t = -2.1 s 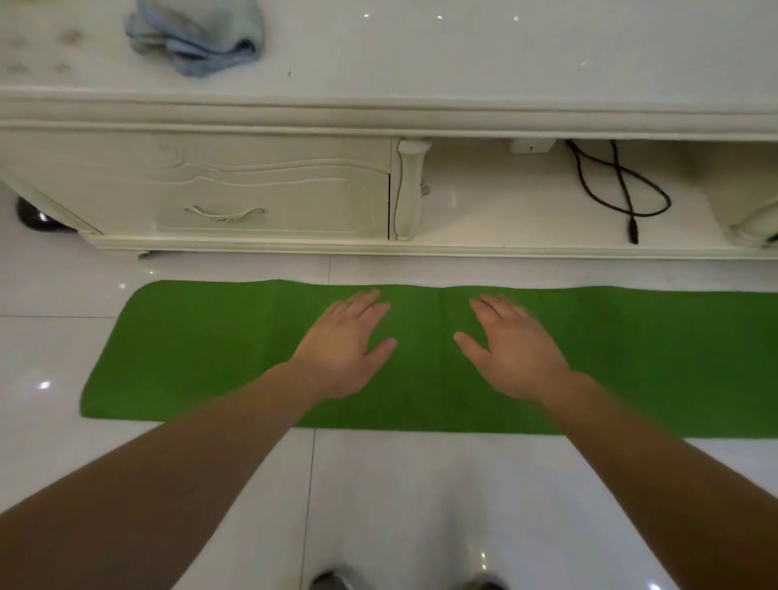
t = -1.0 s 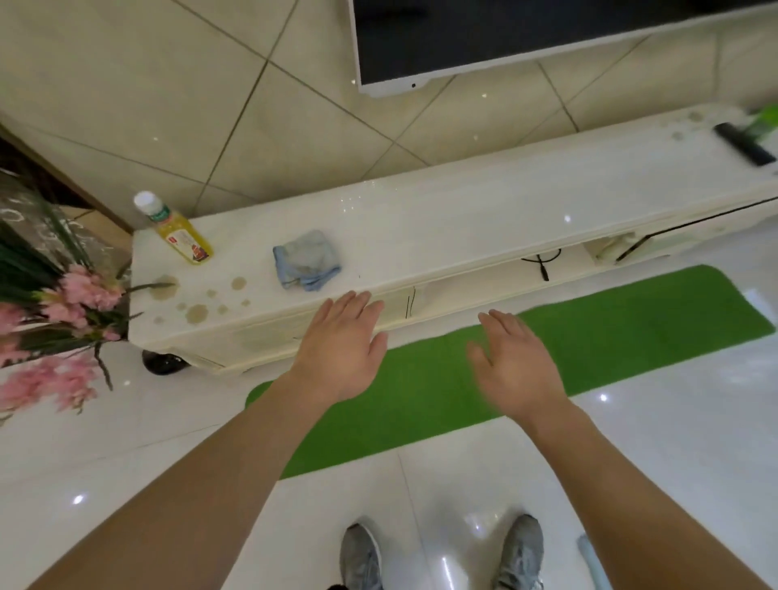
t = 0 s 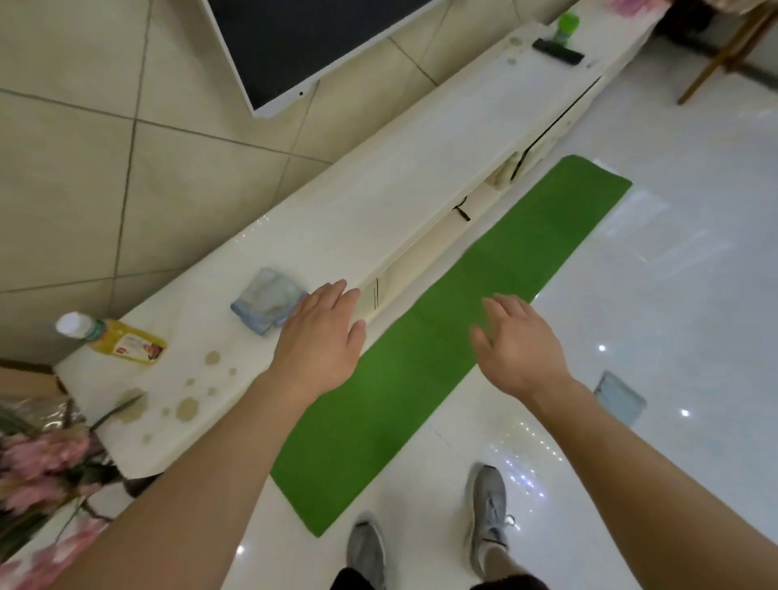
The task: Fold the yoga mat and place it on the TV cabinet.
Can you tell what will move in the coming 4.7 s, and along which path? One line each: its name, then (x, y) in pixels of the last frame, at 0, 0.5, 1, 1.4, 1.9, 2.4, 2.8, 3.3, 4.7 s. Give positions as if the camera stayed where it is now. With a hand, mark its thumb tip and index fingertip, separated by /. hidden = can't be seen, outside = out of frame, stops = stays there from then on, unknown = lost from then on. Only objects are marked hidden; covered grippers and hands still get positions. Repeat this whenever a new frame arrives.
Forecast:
green yoga mat: (459, 310) (459, 310) (459, 310) (459, 310) (459, 310) (459, 310) (412, 376) (412, 378) (413, 414)
left hand: (357, 319)/(353, 289) (365, 377)/(366, 340) (351, 427)/(356, 388) (335, 422)/(345, 390) (358, 405)/(365, 382) (357, 403)/(361, 382) (351, 402)/(349, 378) (352, 401)/(347, 376) (365, 417)/(367, 395)
right hand: (478, 324)/(487, 305) (497, 406)/(509, 377) (480, 472)/(498, 441) (417, 467)/(435, 448) (404, 443)/(416, 428) (392, 439)/(403, 429) (387, 440)/(402, 429) (387, 442)/(403, 430) (421, 464)/(440, 451)

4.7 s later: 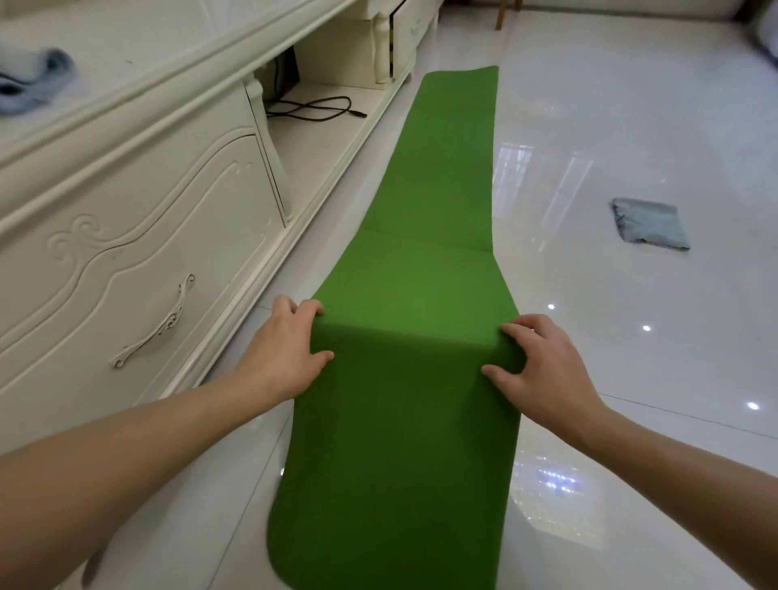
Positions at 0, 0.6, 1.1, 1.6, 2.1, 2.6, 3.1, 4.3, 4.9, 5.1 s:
green yoga mat: (419, 286) (435, 299) (443, 306) (439, 322) (430, 324) (429, 319) (432, 318) (427, 331) (434, 280) (432, 277)
left hand: (334, 350)/(320, 308) (343, 346)/(335, 329) (349, 340)/(340, 332) (343, 336)/(334, 324) (343, 326)/(332, 312) (346, 356)/(325, 305) (351, 336)/(334, 293) (337, 322)/(324, 279) (348, 313)/(331, 266) (351, 310)/(330, 266)
right hand: (484, 369)/(503, 327) (511, 361)/(525, 343) (522, 357)/(536, 352) (521, 349)/(543, 345) (513, 372)/(524, 339) (510, 340)/(520, 322) (508, 363)/(525, 315) (518, 336)/(530, 297) (516, 315)/(552, 260) (505, 346)/(535, 287)

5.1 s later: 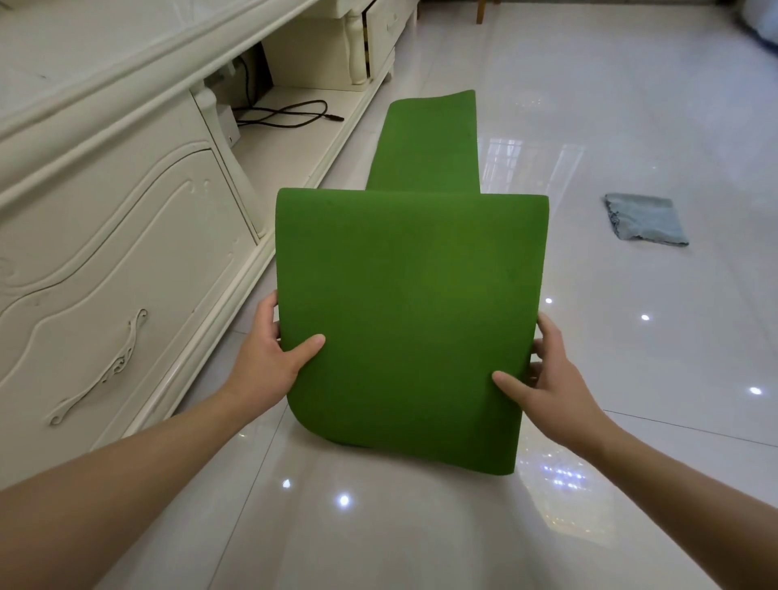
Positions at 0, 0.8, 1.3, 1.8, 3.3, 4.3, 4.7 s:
green yoga mat: (411, 298) (398, 349) (399, 360) (403, 332) (413, 328) (410, 408) (408, 422)
left hand: (323, 338)/(299, 290) (304, 385)/(287, 327) (307, 399)/(294, 342) (317, 398)/(304, 335) (331, 395)/(318, 356) (312, 521)/(295, 462) (308, 542)/(290, 477)
right hand: (495, 372)/(525, 305) (501, 393)/(517, 330) (500, 407)/(516, 348) (489, 389)/(507, 332) (480, 390)/(492, 341) (495, 524)/(509, 452) (496, 545)/(510, 470)

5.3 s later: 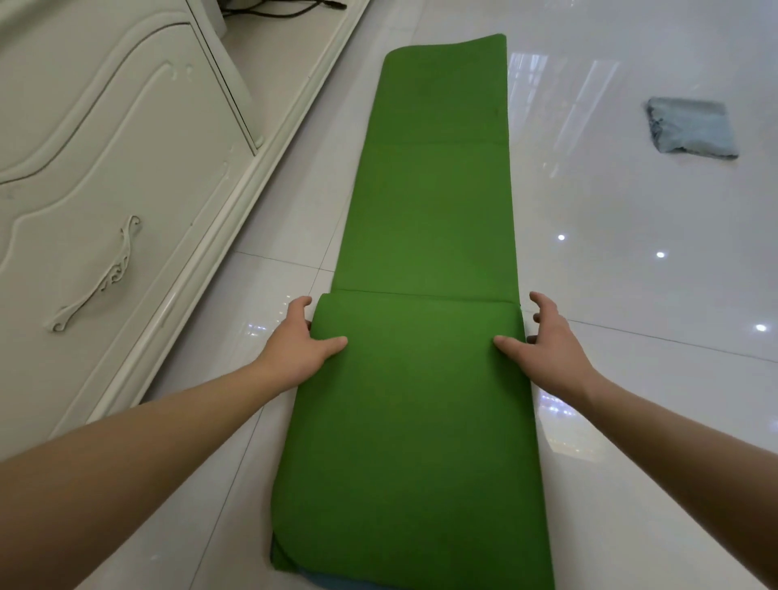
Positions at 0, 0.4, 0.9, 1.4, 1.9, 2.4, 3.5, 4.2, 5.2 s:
green yoga mat: (421, 335) (423, 322) (423, 324) (420, 327) (415, 338) (410, 358) (407, 363) (410, 364) (407, 379)
left hand: (346, 337)/(311, 294) (350, 324)/(325, 283) (344, 327)/(328, 282) (330, 320)/(319, 245) (309, 328)/(306, 260) (295, 324)/(280, 272) (300, 276)/(278, 241) (317, 314)/(291, 257) (306, 324)/(278, 266)
right hand: (493, 339)/(529, 291) (493, 329)/(521, 283) (499, 327)/(518, 277) (506, 325)/(529, 258) (510, 323)/(527, 258) (522, 325)/(544, 277) (522, 312)/(541, 239) (512, 340)/(534, 254) (510, 327)/(533, 246)

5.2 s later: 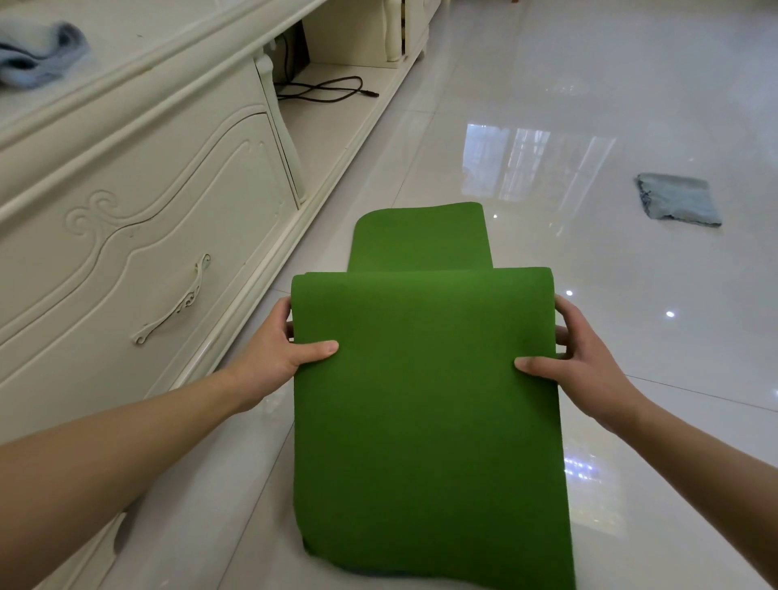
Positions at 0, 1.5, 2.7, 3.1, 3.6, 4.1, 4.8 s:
green yoga mat: (428, 401) (423, 413) (427, 324) (423, 368) (421, 365) (421, 368) (421, 371)
left hand: (344, 348)/(322, 299) (327, 369)/(325, 330) (348, 351)/(328, 296) (335, 397)/(326, 335) (341, 387)/(330, 339) (345, 385)/(338, 346) (351, 355)/(326, 335)
right hand: (518, 360)/(537, 291) (515, 373)/(512, 336) (513, 369)/(521, 309) (515, 396)/(514, 340) (503, 390)/(505, 341) (495, 387)/(500, 343) (481, 354)/(492, 333)

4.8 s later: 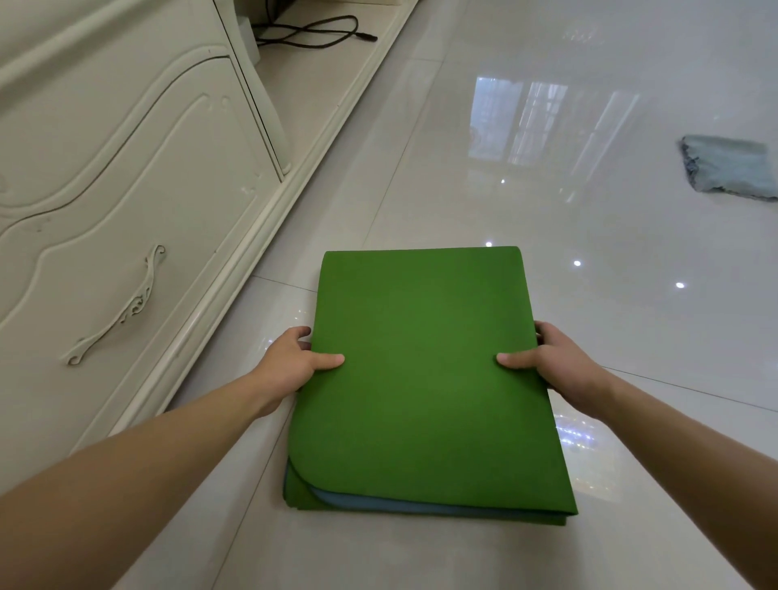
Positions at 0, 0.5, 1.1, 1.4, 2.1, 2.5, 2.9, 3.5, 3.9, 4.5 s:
green yoga mat: (425, 377) (426, 380) (426, 377) (426, 375) (439, 424) (476, 365) hidden hidden hidden hidden
left hand: (344, 359)/(316, 332) (342, 365)/(338, 347) (343, 363)/(330, 335) (342, 355)/(323, 319) (326, 409)/(301, 333) (291, 353)/(258, 240) unknown
right hand: (497, 361)/(509, 332) (499, 367)/(498, 346) (499, 366)/(502, 337) (504, 361)/(533, 294) (539, 405)/(568, 325) (655, 339)/(692, 218) unknown

